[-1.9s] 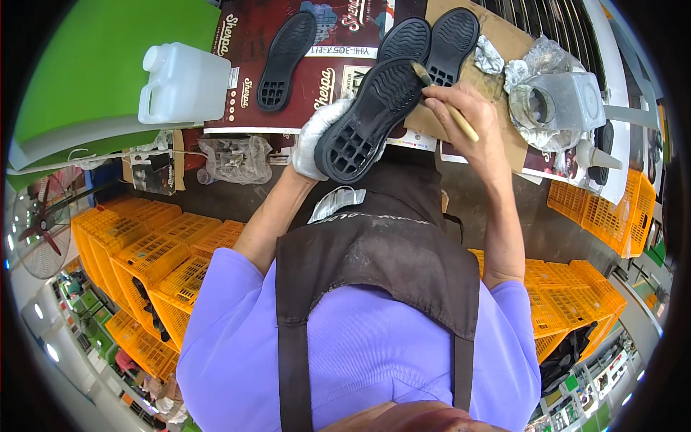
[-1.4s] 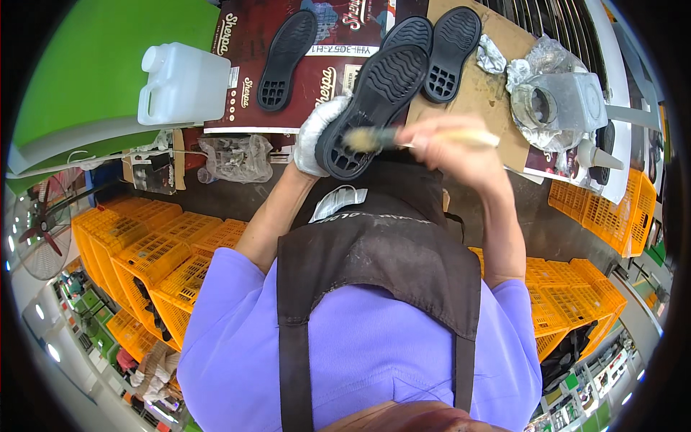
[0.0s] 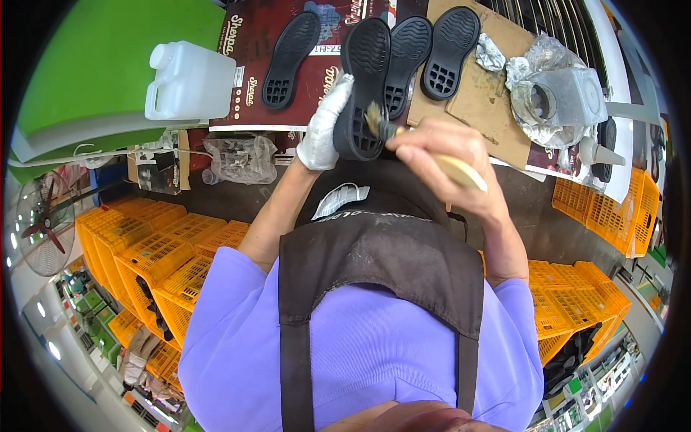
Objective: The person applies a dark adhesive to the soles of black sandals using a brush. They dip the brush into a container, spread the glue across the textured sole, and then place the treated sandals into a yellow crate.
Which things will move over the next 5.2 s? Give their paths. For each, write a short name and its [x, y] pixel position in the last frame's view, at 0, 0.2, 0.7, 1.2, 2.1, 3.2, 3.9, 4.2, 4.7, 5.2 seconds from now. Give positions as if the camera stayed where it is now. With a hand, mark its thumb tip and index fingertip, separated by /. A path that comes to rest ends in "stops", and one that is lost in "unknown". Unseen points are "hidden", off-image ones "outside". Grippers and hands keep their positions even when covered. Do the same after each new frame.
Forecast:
wooden-handled glue brush: [423, 151] [436, 138] [413, 178] [429, 122] [463, 132] [447, 128] [424, 128] [418, 148] [416, 129] [409, 162]
black rubber sole: [364, 89] [363, 89] [364, 88] [367, 82] [321, 118] [344, 153] [339, 140] [342, 137] [346, 137] [342, 132]
left hand: [339, 84]/[373, 75] [337, 82]/[372, 73] [332, 77]/[376, 72] [367, 99]/[360, 50] [339, 121]/[361, 86] [372, 120]/[360, 95] [354, 102]/[346, 87] [358, 102]/[350, 82] [363, 97]/[356, 83] [356, 95]/[347, 78]
right hand: [405, 152]/[400, 144] [422, 140]/[415, 135] [397, 190]/[388, 178] [410, 121]/[407, 114] [448, 133]/[440, 127] [418, 107]/[416, 132] [395, 117]/[398, 114] [384, 139]/[392, 153] [387, 118]/[393, 119] [398, 140]/[388, 167]

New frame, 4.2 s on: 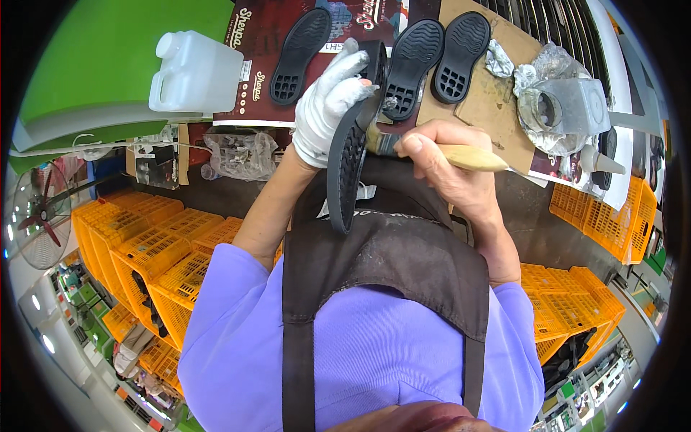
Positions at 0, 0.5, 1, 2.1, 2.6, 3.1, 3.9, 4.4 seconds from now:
wooden-handled glue brush: [434, 151] [432, 132] [424, 164] [435, 91] [464, 114] [497, 127] [525, 146] [566, 155]
black rubber sole: [354, 136] [360, 138] [353, 133] [362, 103] [344, 83] [354, 68] [422, 33] [474, 14]
left hand: [372, 102]/[367, 81] [377, 97]/[374, 82] [369, 95]/[363, 77] [310, 81]/[379, 90] [303, 75]/[366, 81] [315, 85]/[358, 83] [404, 62]/[437, 73] [304, 64]/[266, 55]
right hand: [401, 141]/[406, 154] [404, 120]/[409, 121] [415, 142]/[402, 168] [419, 91]/[414, 78] [473, 115]/[451, 106] [507, 128]/[486, 119] [538, 148]/[522, 133] [561, 146]/[557, 139]

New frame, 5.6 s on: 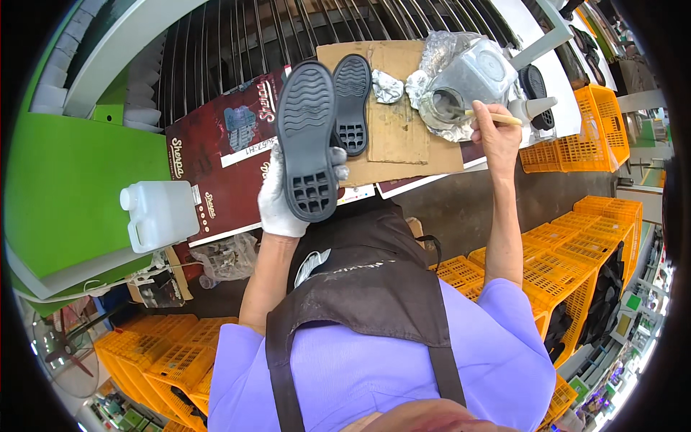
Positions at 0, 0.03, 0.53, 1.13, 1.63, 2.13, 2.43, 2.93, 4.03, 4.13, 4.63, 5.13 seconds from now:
wooden-handled glue brush: [484, 116] [483, 116] [473, 124] [486, 129] [402, 159] [420, 136] [421, 136] [364, 167] [377, 135] [375, 139] [364, 174] [355, 186]
black rubber sole: [307, 140] [311, 140] [327, 132] [329, 126] [345, 144] [338, 152] [337, 150] [344, 152] [348, 171] [346, 170] [321, 158] [321, 167]
left hand: [268, 149]/[319, 134] [272, 148]/[324, 135] [324, 151]/[341, 115] [374, 145]/[373, 124] [385, 158]/[358, 113] [382, 158]/[368, 122] [382, 155]/[361, 118] [357, 151]/[357, 124] [338, 187]/[359, 168] [322, 175]/[350, 166] [284, 154]/[328, 141] [288, 149]/[315, 134]
right hand: [472, 105]/[472, 113] [474, 105]/[473, 113] [465, 127]/[462, 119] [491, 121]/[485, 120] [404, 160]/[399, 153] [427, 127]/[419, 132] [422, 131]/[418, 133] [365, 156]/[358, 158] [371, 127]/[367, 133] [369, 132]/[365, 138] [357, 166]/[353, 172] [350, 180]/[349, 184]

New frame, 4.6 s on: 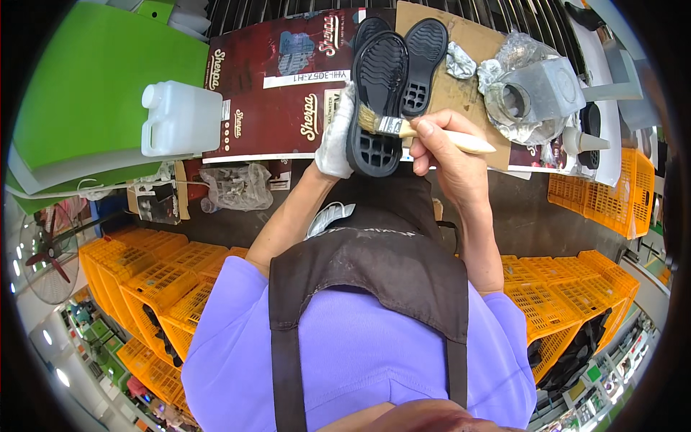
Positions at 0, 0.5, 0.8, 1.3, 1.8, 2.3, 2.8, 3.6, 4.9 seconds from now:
wooden-handled glue brush: [425, 133] [417, 141] [413, 145] [406, 144] [468, 125] [448, 126] [459, 112] [400, 176] [437, 92]
black rubber sole: [378, 104] [376, 112] [380, 126] [390, 154] [375, 134] [375, 141] [386, 140] [373, 129] [363, 125]
left hand: [340, 88]/[391, 90] [348, 83]/[381, 77] [365, 102]/[393, 94] [385, 128]/[401, 146] [355, 97]/[388, 110] [356, 103]/[390, 114] [371, 119]/[395, 121] [338, 100]/[384, 104] [326, 101]/[375, 111]
right hand: [422, 122]/[413, 127] [416, 132]/[409, 137] [414, 137]/[408, 141] [412, 152]/[405, 146] [471, 137]/[464, 129] [448, 144]/[436, 130] [445, 109]/[446, 104] [408, 209]/[391, 193] [424, 96]/[420, 86]

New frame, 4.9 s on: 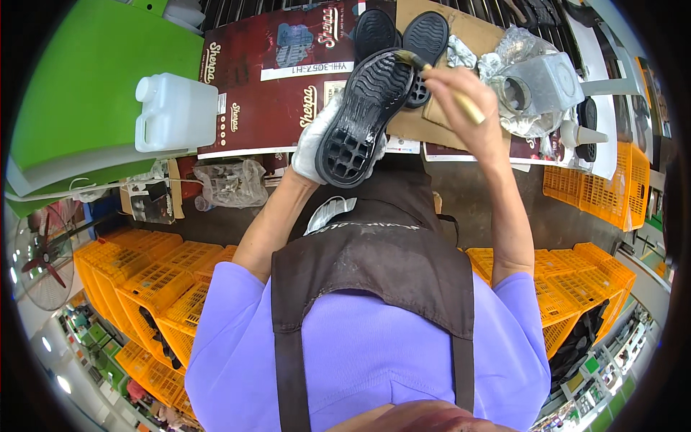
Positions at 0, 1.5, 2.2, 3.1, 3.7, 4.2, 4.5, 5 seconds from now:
wooden-handled glue brush: [441, 83] [414, 116] [430, 115] [427, 154] [444, 117] [438, 138] [426, 150] [473, 112]
black rubber sole: [365, 117] [335, 86] [292, 104] [350, 144] [353, 141] [357, 145] [360, 145] [334, 89]
left hand: [327, 93]/[377, 103] [329, 89]/[338, 65] [365, 146]/[353, 83] [348, 108]/[351, 96] [350, 105]/[353, 96] [353, 108]/[355, 97] [355, 105]/[357, 93] [351, 124]/[336, 69]
right hand: [428, 88]/[424, 77] [396, 116]/[396, 111] [414, 113]/[416, 113] [395, 143]/[403, 162] [433, 102]/[423, 113] [414, 122]/[418, 140] [396, 142]/[406, 147] [504, 103]/[472, 108]

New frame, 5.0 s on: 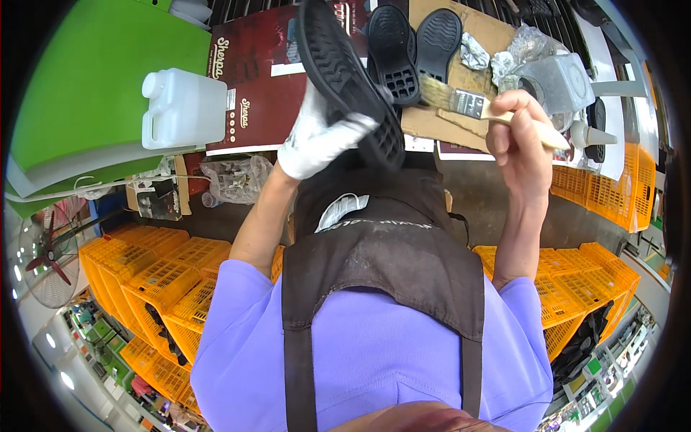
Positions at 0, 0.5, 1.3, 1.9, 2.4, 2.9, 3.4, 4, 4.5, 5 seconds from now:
wooden-handled glue brush: [492, 112] [440, 143] [476, 109] [472, 113] [442, 109] [407, 144] [455, 125] [462, 87] [584, 87] [578, 88]
black rubber sole: [351, 84] [377, 148] [374, 136] [375, 132] [367, 133] [354, 116] [391, 72] [422, 52] [429, 57] [429, 57]
left hand: [369, 120]/[352, 63] [332, 88]/[390, 109] [319, 83]/[389, 100] [331, 90]/[393, 101] [330, 95]/[390, 117] [307, 92]/[362, 99] [374, 72]/[411, 79] [326, 81]/[344, 65] [285, 91]/[291, 81] [289, 95]/[293, 83]
right hand: [524, 105]/[492, 108] [437, 168]/[426, 151] [465, 112]/[462, 100] [460, 113]/[456, 100] [436, 113]/[433, 102] [396, 152]/[392, 141] [411, 154]/[446, 120] [432, 100]/[454, 88] [594, 91]/[587, 86] [593, 130]/[586, 124]

